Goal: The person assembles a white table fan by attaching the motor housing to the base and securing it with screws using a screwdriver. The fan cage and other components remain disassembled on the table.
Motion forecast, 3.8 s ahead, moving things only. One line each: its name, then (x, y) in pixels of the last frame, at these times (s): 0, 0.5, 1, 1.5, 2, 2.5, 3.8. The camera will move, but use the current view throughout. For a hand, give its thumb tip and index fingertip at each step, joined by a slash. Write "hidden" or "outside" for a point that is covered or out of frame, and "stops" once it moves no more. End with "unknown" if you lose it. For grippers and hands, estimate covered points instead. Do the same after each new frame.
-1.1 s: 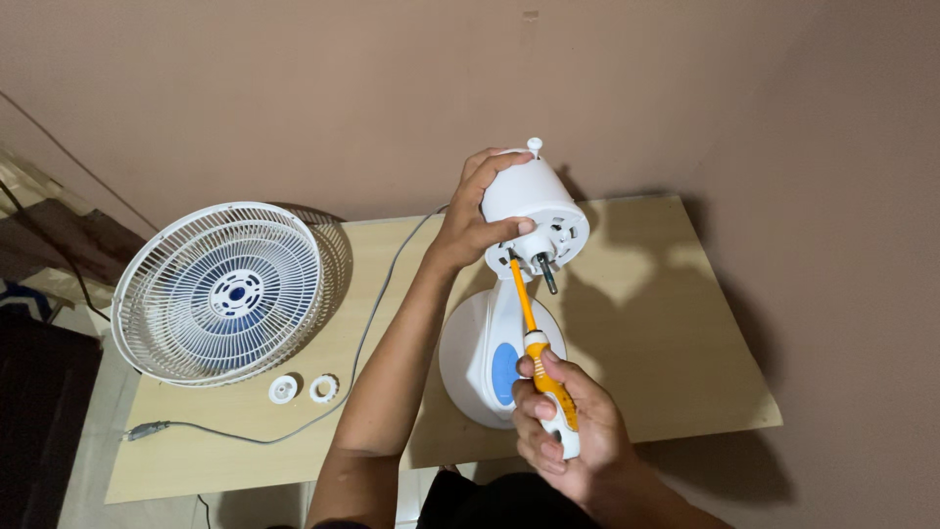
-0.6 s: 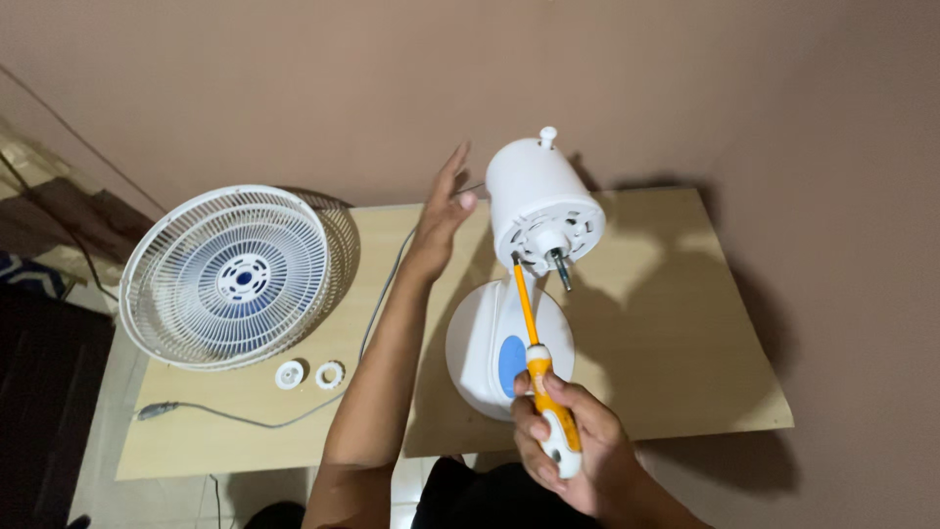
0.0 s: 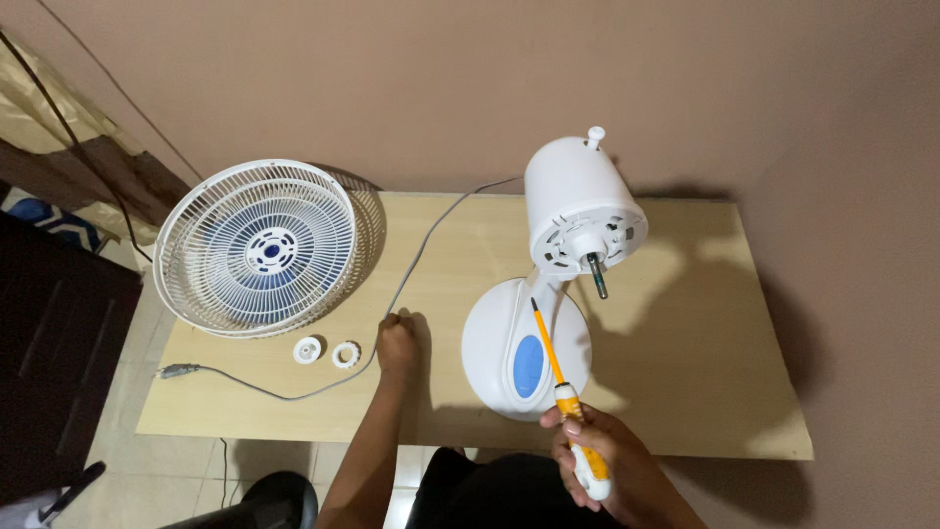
orange and white screwdriver: (567, 397) (594, 381) (648, 398) (669, 416) (675, 384) (679, 327) (661, 348)
small metal screw: hidden (527, 296) (577, 293) (604, 302) (616, 265) (637, 231) hidden
left hand: (409, 319)/(407, 321) (512, 293)/(520, 297) (564, 292)/(572, 300) (591, 296)/(601, 306) (607, 277)/(624, 274) (622, 268)/(634, 260) (638, 313)/(648, 317)
right hand: (568, 422)/(547, 427) (605, 425)/(610, 387) (658, 447)/(673, 398) (675, 464)/(696, 415) (679, 437)/(707, 394) (691, 380)/(716, 335) (665, 436)/(712, 380)

